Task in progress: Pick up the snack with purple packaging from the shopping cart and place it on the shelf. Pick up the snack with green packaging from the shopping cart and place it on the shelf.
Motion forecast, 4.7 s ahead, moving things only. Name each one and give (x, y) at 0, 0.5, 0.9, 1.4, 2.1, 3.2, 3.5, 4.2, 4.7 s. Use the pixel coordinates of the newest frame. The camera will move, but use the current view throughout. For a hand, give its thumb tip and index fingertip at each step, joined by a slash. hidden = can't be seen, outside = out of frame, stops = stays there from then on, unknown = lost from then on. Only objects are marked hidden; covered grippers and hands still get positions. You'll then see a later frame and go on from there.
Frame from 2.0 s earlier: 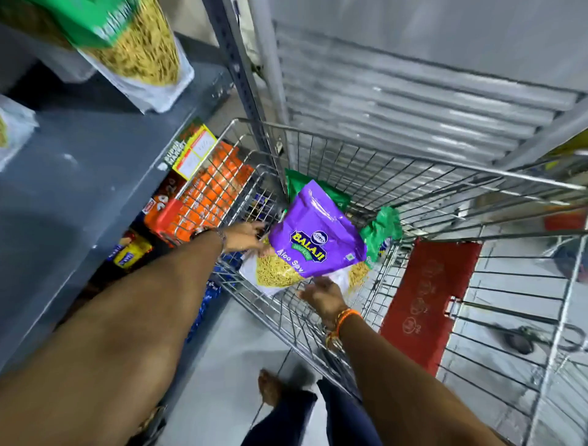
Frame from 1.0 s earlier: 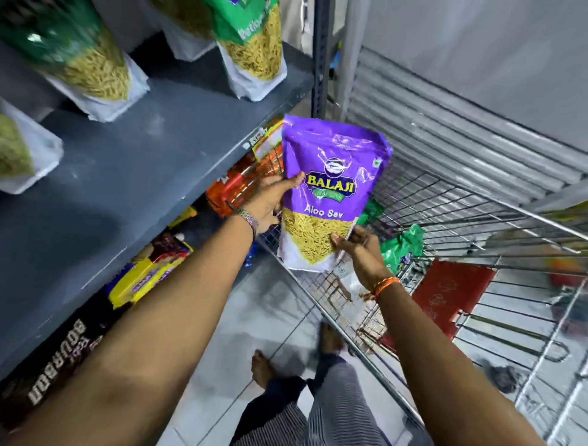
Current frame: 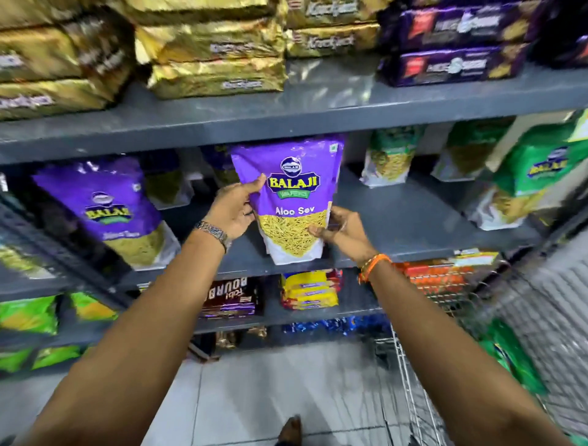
purple Balaji Aloo Sev pouch: (292, 198) (231, 198) (228, 199) (223, 203) stops
green Balaji Ratlami Sev pouch: (508, 356) (508, 356) (508, 356) (508, 356) (508, 356) (496, 359) (511, 346) (505, 213) (448, 179)
left hand: (268, 180)/(266, 183) (203, 187)/(203, 186) (200, 192)/(198, 186) (232, 219)/(211, 208) (497, 315)/(502, 316) (488, 331)/(478, 329) (489, 313)/(483, 313) (465, 191)/(463, 194) (413, 166)/(407, 169)
right hand: (312, 233)/(313, 221) (249, 228)/(256, 211) (245, 231)/(251, 212) (316, 233)/(326, 211) (496, 383)/(512, 385) (461, 376)/(475, 377) (477, 376)/(493, 368) (478, 265)/(487, 239) (430, 221)/(443, 199)

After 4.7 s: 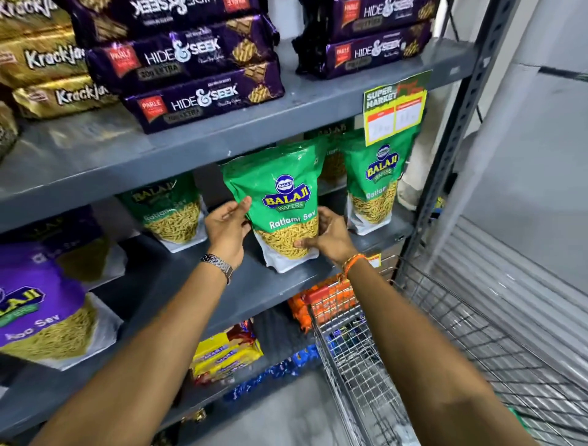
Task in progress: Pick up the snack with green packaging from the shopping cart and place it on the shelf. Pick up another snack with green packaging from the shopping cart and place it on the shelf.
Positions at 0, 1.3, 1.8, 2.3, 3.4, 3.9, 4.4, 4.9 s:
green Balaji Ratlami Sev pouch: (481, 440) (481, 440) (471, 441) (458, 435) (370, 306) (178, 258) (173, 254) (170, 258)
left hand: (251, 201)/(244, 205) (495, 411)/(477, 390) (485, 417)/(474, 419) (477, 417)/(460, 415) (315, 271)/(325, 267) (124, 246)/(150, 234) (127, 252)/(127, 244) (160, 265)/(149, 249)
right hand: (298, 248)/(307, 220) outside outside outside (360, 376)/(368, 328) (201, 302)/(213, 258) (208, 293)/(209, 247) (219, 290)/(233, 249)

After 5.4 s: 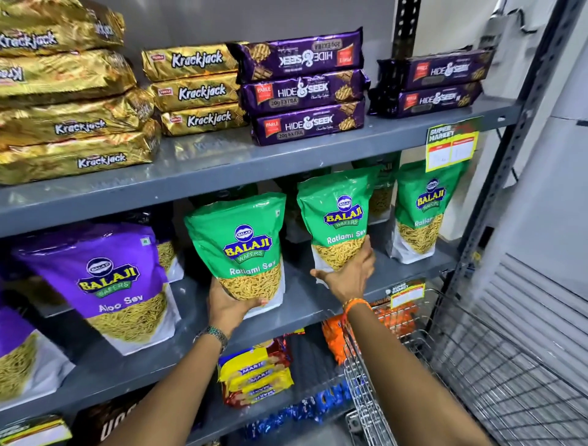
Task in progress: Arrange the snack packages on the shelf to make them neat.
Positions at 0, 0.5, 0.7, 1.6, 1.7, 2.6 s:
purple Balaji Aloo Sev pouch: (112, 288) (112, 288) (112, 288) (112, 288) (112, 288) (128, 294)
left hand: (268, 301)/(235, 272) (267, 303)/(237, 274) (267, 305)/(237, 276) (123, 345)/(79, 344) (113, 347)/(69, 340) (128, 333)/(116, 306)
right hand: (312, 273)/(366, 241) (318, 276)/(369, 241) (318, 275)/(369, 241) (166, 336)/(170, 290) (162, 331)/(169, 284) (163, 308)/(164, 282)

